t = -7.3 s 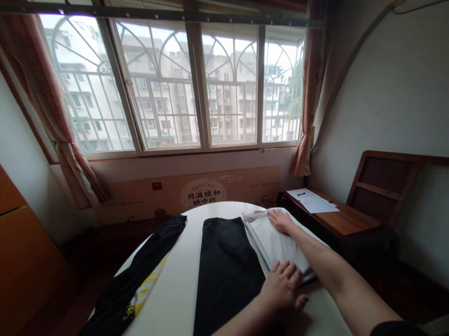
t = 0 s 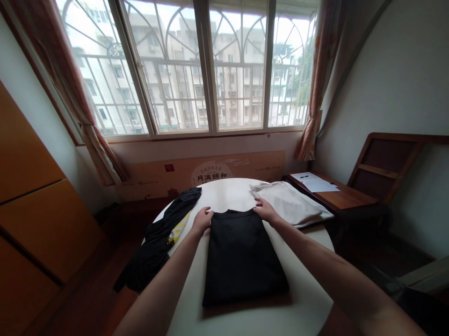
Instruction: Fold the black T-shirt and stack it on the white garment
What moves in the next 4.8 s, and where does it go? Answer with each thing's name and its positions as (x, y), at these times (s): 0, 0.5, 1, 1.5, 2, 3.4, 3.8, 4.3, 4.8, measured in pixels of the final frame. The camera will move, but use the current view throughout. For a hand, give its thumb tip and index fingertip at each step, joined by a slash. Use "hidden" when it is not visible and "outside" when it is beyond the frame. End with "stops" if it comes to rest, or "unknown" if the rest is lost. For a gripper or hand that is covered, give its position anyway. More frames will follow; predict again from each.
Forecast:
left hand: (216, 209)/(215, 209) (238, 284)/(239, 257) (223, 307)/(220, 274) (227, 240)/(221, 226) (228, 226)/(222, 215) (269, 298)/(285, 288) (219, 209)/(220, 223) (212, 217)/(215, 217) (210, 222)/(213, 220)
right hand: (254, 208)/(253, 199) (253, 283)/(242, 259) (272, 302)/(261, 267) (245, 241)/(242, 221) (238, 222)/(241, 212) (237, 220)/(236, 212) (241, 220)/(237, 214) (251, 216)/(240, 217) (250, 222)/(246, 225)

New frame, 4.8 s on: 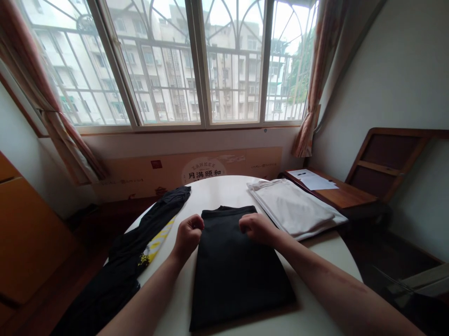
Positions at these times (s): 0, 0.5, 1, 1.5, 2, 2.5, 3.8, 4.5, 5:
black T-shirt: (236, 264) (236, 264) (238, 254) (230, 223) (230, 218) (230, 218) (227, 211) (247, 181) (272, 149)
left hand: (197, 234)/(202, 231) (231, 284)/(229, 283) (246, 317)/(239, 311) (221, 269)/(233, 256) (211, 254)/(223, 247) (198, 248)/(214, 235) (201, 216)/(204, 214) (219, 144)/(218, 148) (264, 132)/(262, 132)
right hand: (250, 231)/(245, 235) (253, 232)/(245, 237) (252, 261)/(246, 248) (241, 229)/(236, 217) (238, 268)/(228, 233) (270, 232)/(248, 224) (255, 204)/(249, 204) (274, 136)/(270, 137) (305, 130)/(302, 125)

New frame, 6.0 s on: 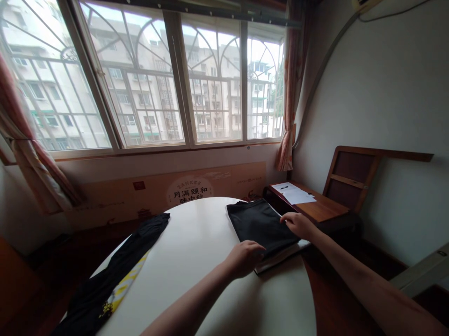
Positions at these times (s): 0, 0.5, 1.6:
left hand: (262, 256)/(268, 252) (283, 287)/(283, 259) (280, 290)/(277, 280)
right hand: (286, 221)/(279, 223) (265, 223)/(265, 215) unknown

